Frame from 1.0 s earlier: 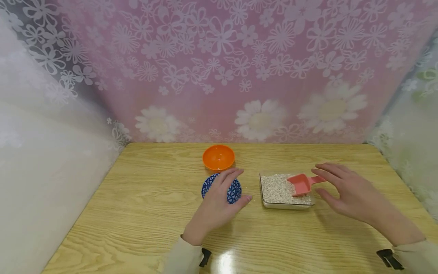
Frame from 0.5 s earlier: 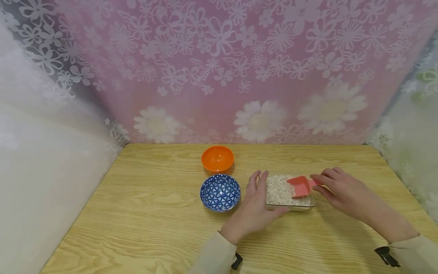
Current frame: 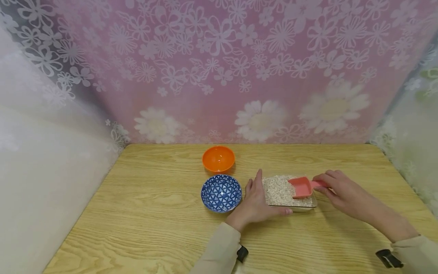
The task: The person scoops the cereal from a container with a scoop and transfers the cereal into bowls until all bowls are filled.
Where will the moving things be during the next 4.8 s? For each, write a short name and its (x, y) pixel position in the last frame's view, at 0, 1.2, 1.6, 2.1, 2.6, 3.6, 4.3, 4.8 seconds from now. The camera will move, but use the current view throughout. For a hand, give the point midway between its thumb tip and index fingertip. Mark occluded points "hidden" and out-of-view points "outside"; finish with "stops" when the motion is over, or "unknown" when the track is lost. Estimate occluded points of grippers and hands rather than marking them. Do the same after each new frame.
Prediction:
pink plastic scoop: (307, 186) (307, 188) (307, 185) (308, 182) (304, 185) (290, 180) (267, 177) (252, 178)
right hand: (317, 187) (315, 189) (318, 186) (318, 184) (316, 186) (303, 181) (279, 178) (264, 180)

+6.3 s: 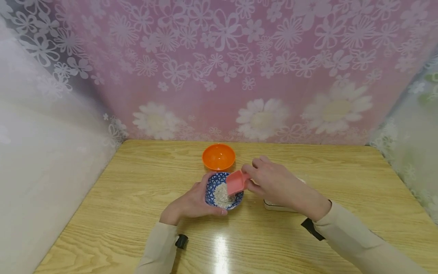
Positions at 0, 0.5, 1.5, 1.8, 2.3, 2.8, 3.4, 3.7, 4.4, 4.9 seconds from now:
pink plastic scoop: (240, 180) (251, 180) (294, 190) (308, 190) (318, 185) (319, 185) (315, 189) (310, 190) (302, 191) (303, 191)
left hand: (226, 190) (225, 189) (248, 182) (262, 184) (280, 186) stops
right hand: (251, 179) (265, 181) (307, 191) (320, 190) (331, 186) (331, 184) (321, 188) (318, 189) (310, 191) (311, 192)

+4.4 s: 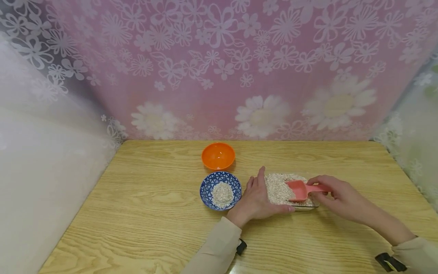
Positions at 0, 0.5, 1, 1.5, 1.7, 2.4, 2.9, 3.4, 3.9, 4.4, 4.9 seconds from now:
pink plastic scoop: (303, 190) (304, 190) (300, 189) (307, 187) (311, 181) (309, 180) (303, 177) (293, 176) (277, 174) (260, 176) (246, 178)
right hand: (312, 190) (312, 191) (308, 190) (319, 188) (322, 184) (321, 183) (315, 180) (305, 178) (289, 176) (273, 177) (257, 180)

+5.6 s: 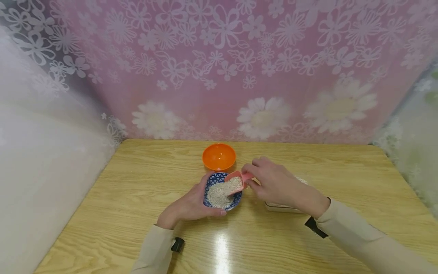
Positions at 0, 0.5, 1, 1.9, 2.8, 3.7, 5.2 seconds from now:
pink plastic scoop: (239, 181) (239, 181) (237, 182) (246, 182) (278, 180) (314, 181) (322, 176)
left hand: (226, 189) (226, 189) (226, 189) (227, 190) (225, 184) (262, 183) (286, 187)
right hand: (249, 180) (250, 180) (252, 181) (259, 183) (291, 182) (328, 182) (332, 177)

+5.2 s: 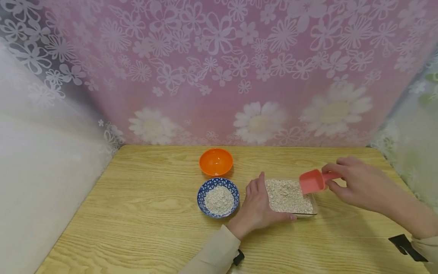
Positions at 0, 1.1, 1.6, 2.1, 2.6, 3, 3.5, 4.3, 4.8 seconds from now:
pink plastic scoop: (318, 180) (306, 186) (302, 192) (299, 193) (297, 192) (302, 191) (307, 184) (297, 179) (282, 178)
right hand: (328, 180) (313, 184) (310, 191) (308, 194) (306, 193) (312, 191) (318, 186) (310, 181) (295, 180)

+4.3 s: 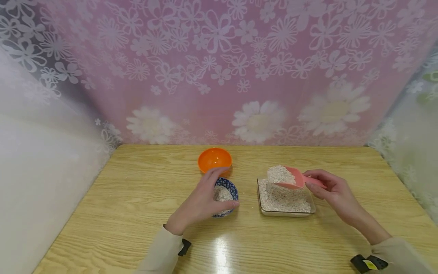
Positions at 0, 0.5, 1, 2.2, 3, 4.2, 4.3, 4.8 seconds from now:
pink plastic scoop: (296, 178) (282, 178) (263, 181) (232, 192) (230, 195) (239, 192) (241, 191) (261, 183)
left hand: (239, 185) (225, 191) (220, 195) stops
right hand: (309, 180) (294, 179) (276, 183) (242, 190) (241, 194) (250, 192) (253, 192) (274, 184)

